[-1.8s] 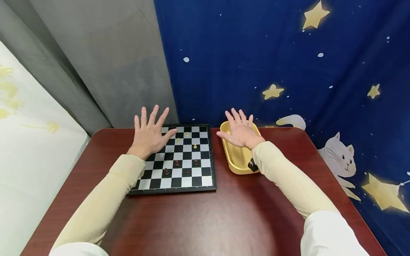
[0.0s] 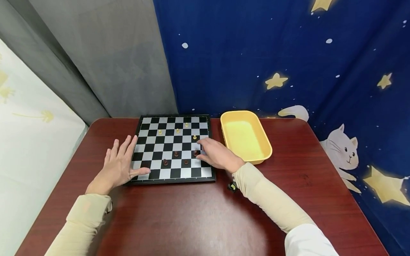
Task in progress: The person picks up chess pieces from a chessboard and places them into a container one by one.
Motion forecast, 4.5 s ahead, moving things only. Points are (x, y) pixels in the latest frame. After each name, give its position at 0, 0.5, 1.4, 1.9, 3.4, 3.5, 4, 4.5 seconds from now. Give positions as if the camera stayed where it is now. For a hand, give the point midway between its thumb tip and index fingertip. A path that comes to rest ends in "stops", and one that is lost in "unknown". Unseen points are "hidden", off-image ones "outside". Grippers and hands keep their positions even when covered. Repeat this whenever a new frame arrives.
dark brown chess pawn: (195, 153) (195, 153) (196, 152) (196, 151) (214, 137) (218, 134) (232, 129) (239, 130)
right hand: (193, 150) (191, 155) (191, 153) (191, 153) (210, 138) (213, 136) (229, 130) (236, 132)

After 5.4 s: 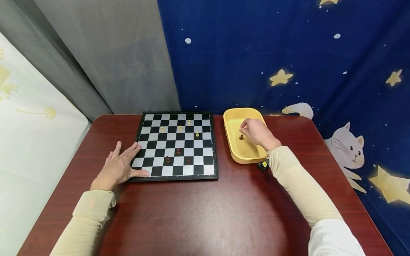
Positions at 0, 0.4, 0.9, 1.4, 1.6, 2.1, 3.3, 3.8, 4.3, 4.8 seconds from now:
small dark brown chess piece: (188, 160) (188, 160) (188, 160) (188, 160) (188, 160) (188, 160) (189, 158) (189, 158) (189, 158) (194, 153)
right hand: (238, 128) (230, 125) (216, 126) (202, 133) (196, 138) (188, 149) (184, 160) (183, 160) (184, 159) (188, 155)

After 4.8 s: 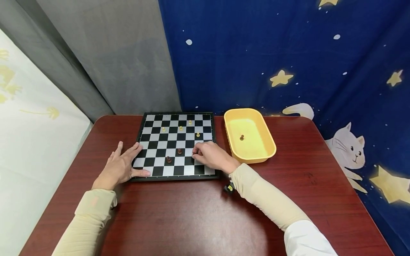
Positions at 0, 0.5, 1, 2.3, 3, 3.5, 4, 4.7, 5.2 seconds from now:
small dark brown chess piece: (194, 154) (199, 147) (207, 138) (243, 126) (233, 144) stops
right hand: (189, 155) (194, 149) (203, 141) (239, 127) (239, 128) (230, 127) (214, 131) (194, 139) (184, 146)

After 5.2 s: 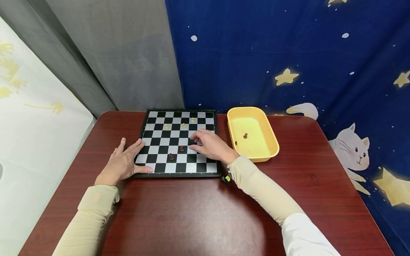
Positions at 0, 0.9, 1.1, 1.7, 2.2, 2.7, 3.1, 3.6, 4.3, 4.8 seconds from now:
slender dark brown chess piece: (183, 149) (183, 147) (182, 148) (183, 147) (183, 147) (186, 146) (191, 143) (198, 141) (213, 135) (226, 128)
right hand: (187, 144) (177, 148) (176, 149) (176, 149) (177, 150) (180, 148) (186, 145) (192, 143) (208, 136) (222, 131)

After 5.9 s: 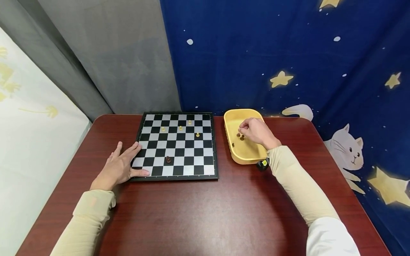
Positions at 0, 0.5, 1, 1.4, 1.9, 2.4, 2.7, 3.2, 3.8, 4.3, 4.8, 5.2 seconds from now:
slender dark brown chess piece: (239, 134) (237, 122) stops
tall dark brown chess piece: (168, 159) (168, 159) (168, 159) (168, 159) (168, 159) (168, 159) (168, 159) (168, 159) (169, 158) (168, 157) (174, 152) (186, 144)
right hand: (237, 129) (235, 129) (224, 131) (214, 133) (200, 139) (184, 149) (175, 155) (167, 159) (163, 159) (163, 159) (168, 154) (181, 146)

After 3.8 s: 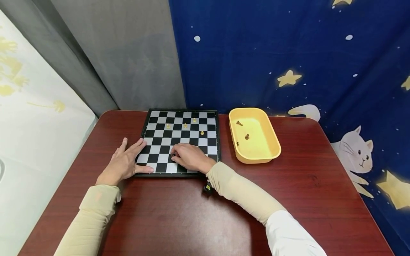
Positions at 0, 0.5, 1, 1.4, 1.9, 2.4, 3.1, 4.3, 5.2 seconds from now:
tall dark brown chess piece: (173, 155) (172, 154) (178, 149) (190, 142) (208, 134) (230, 126) (243, 133) (245, 152) hidden
right hand: (167, 156) (167, 157) (173, 151) (186, 144) (203, 136) (226, 128) (241, 128) (222, 129) (202, 130)

